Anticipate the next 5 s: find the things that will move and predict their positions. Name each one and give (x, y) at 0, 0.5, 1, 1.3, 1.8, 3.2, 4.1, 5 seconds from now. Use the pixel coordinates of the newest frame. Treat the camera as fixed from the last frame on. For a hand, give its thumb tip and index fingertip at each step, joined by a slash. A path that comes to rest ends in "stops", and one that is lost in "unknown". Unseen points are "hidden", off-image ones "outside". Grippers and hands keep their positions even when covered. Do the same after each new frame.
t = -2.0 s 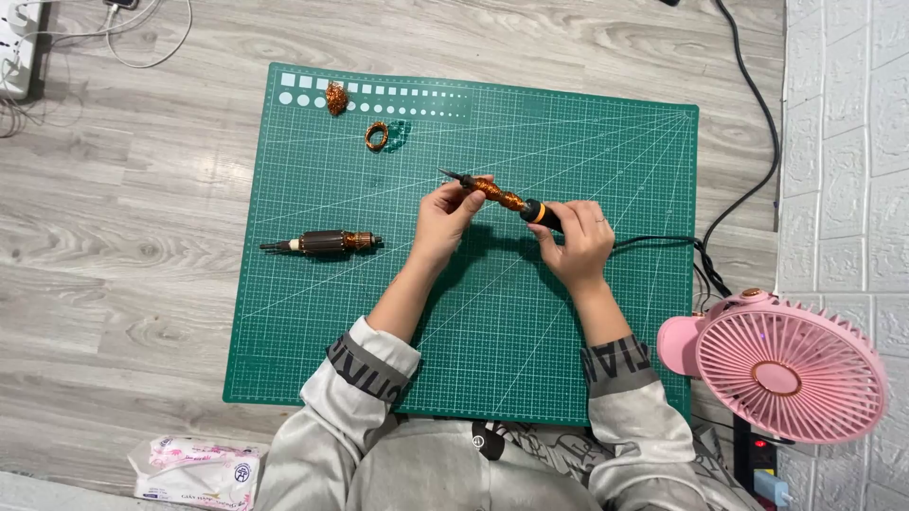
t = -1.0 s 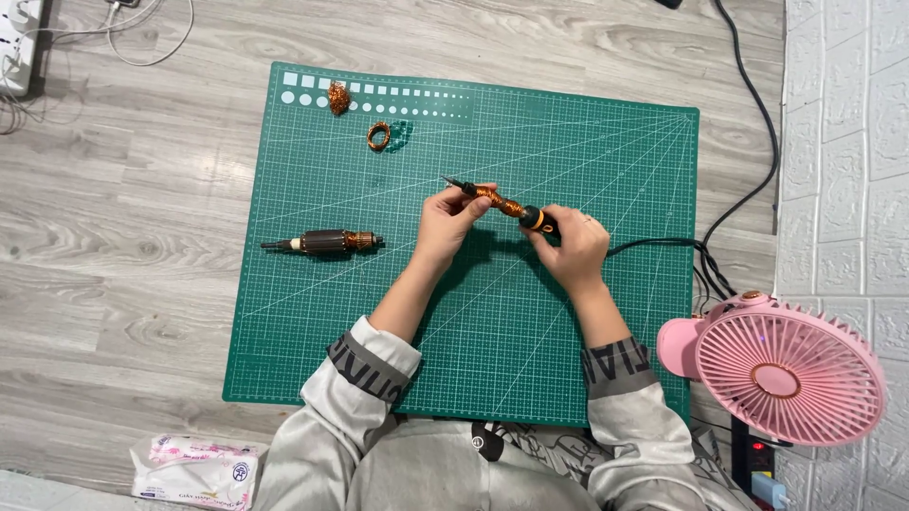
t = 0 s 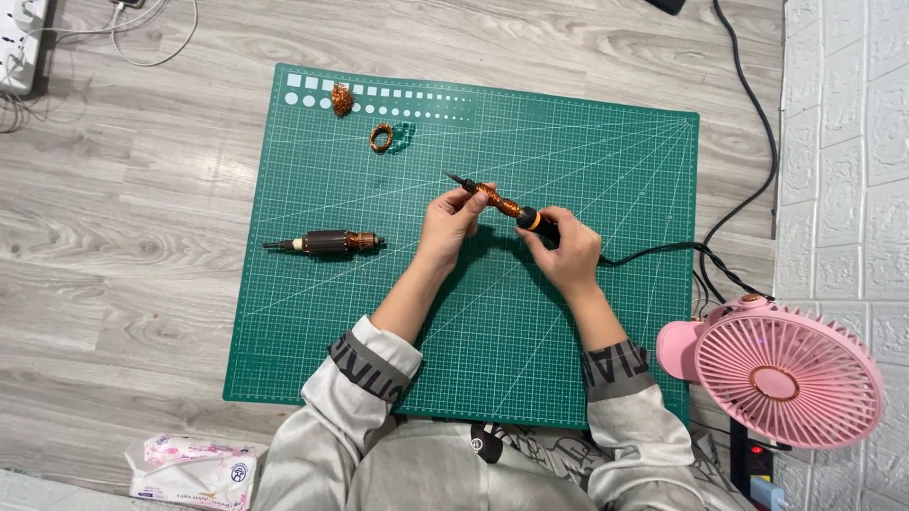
left hand: (487, 191)/(490, 184) (485, 195)/(482, 189) (485, 193)/(475, 191) stops

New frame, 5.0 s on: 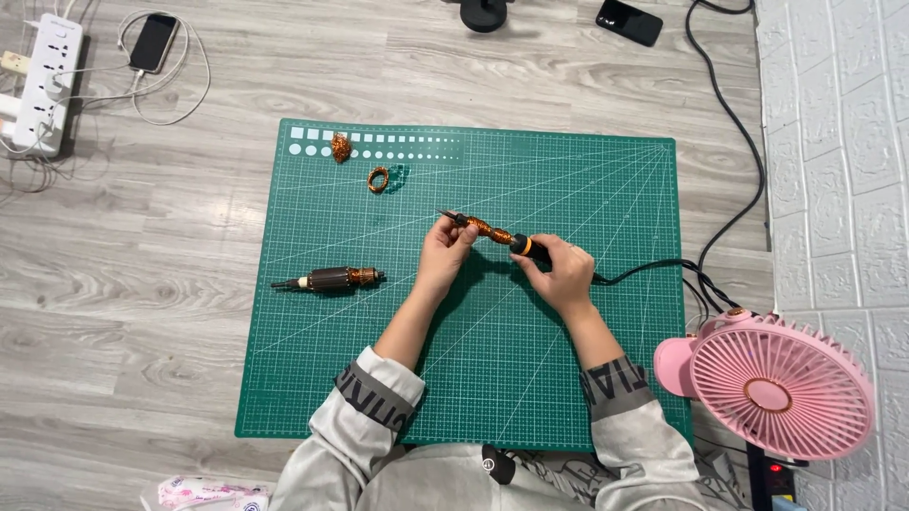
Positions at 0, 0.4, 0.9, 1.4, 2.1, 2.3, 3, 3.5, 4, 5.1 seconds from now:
left hand: (476, 225)/(469, 224) (477, 225)/(480, 234) (477, 227)/(477, 248) (478, 227)/(475, 251) (477, 227)/(472, 246) (479, 227)/(484, 221) (476, 223)/(483, 220) (483, 232)/(484, 224) (479, 223)/(480, 215) (480, 217)/(478, 213)

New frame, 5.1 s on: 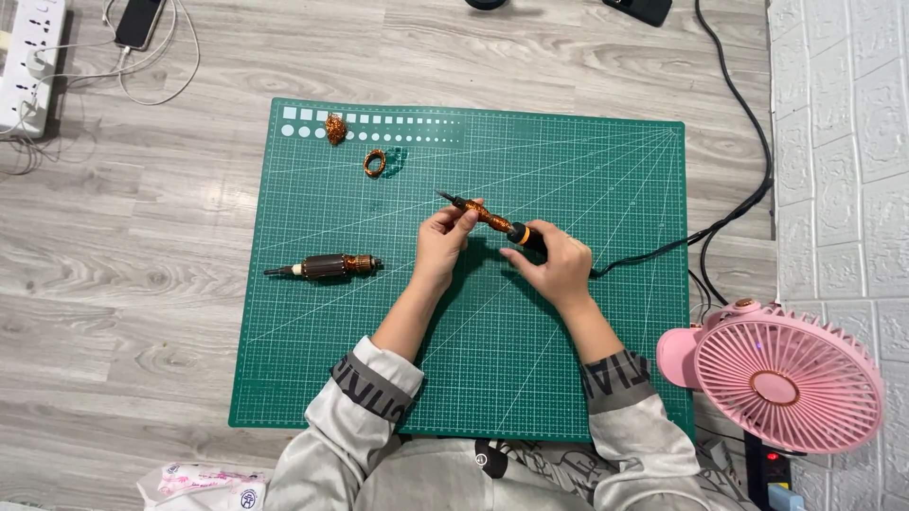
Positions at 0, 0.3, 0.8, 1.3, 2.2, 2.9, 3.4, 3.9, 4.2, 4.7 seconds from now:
left hand: (479, 209)/(477, 204) (471, 208)/(469, 208) (471, 205)/(471, 202) (474, 209)/(471, 205) (473, 204)/(470, 203) (462, 200)/(461, 203) (461, 201)/(459, 202) (464, 202)/(467, 195) (460, 201)/(460, 196) (470, 207)/(470, 204)
right hand: (503, 247)/(529, 226) (510, 236)/(530, 222) (505, 237)/(527, 219) (512, 240)/(530, 227) (514, 236)/(531, 223) (513, 234)/(530, 221) (515, 236)/(524, 223) (504, 246)/(525, 224) (514, 233)/(529, 220) (510, 242)/(527, 233)

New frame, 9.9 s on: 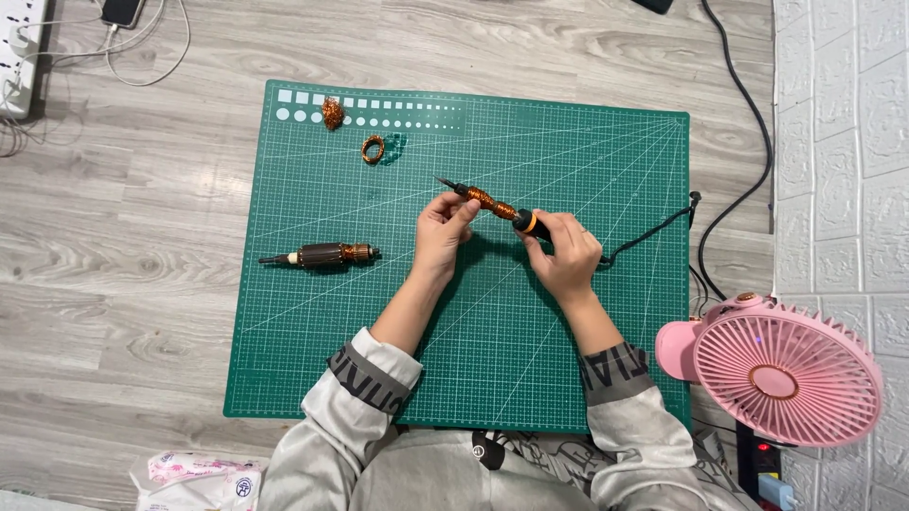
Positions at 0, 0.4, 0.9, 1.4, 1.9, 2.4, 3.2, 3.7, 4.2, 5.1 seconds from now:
left hand: (477, 200)/(470, 193) (476, 200)/(466, 199) (476, 198)/(468, 202) (481, 199)/(480, 192) (480, 202)/(480, 187) (475, 196)/(466, 196) (479, 198)/(469, 202) (478, 198)/(466, 206) (479, 197)/(470, 202) (482, 199)/(486, 204)

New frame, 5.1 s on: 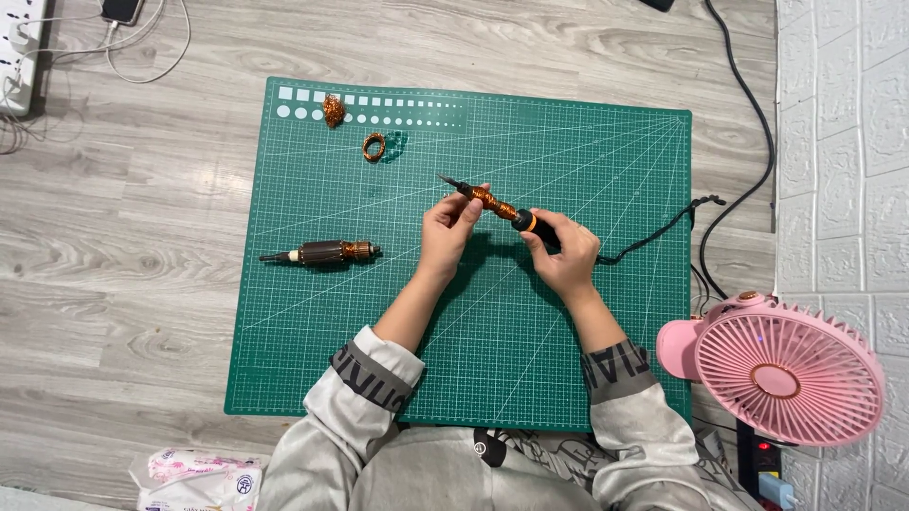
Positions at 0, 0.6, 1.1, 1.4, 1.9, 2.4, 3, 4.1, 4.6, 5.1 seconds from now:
left hand: (481, 199)/(485, 204) (483, 199)/(478, 209) (479, 196)/(484, 222) (480, 198)/(480, 228) (480, 199)/(477, 227) (480, 198)/(478, 227) (481, 198)/(479, 230) (489, 226)/(492, 204) (490, 226)/(494, 203) (487, 215)/(490, 195)
right hand: (518, 228)/(530, 210) (520, 226)/(534, 209) (520, 229)/(533, 210) (520, 228)/(532, 210) (519, 229)/(533, 210) (519, 229)/(533, 210) (520, 229)/(530, 210) (522, 240)/(526, 230) (518, 243)/(525, 231) (512, 244)/(530, 221)

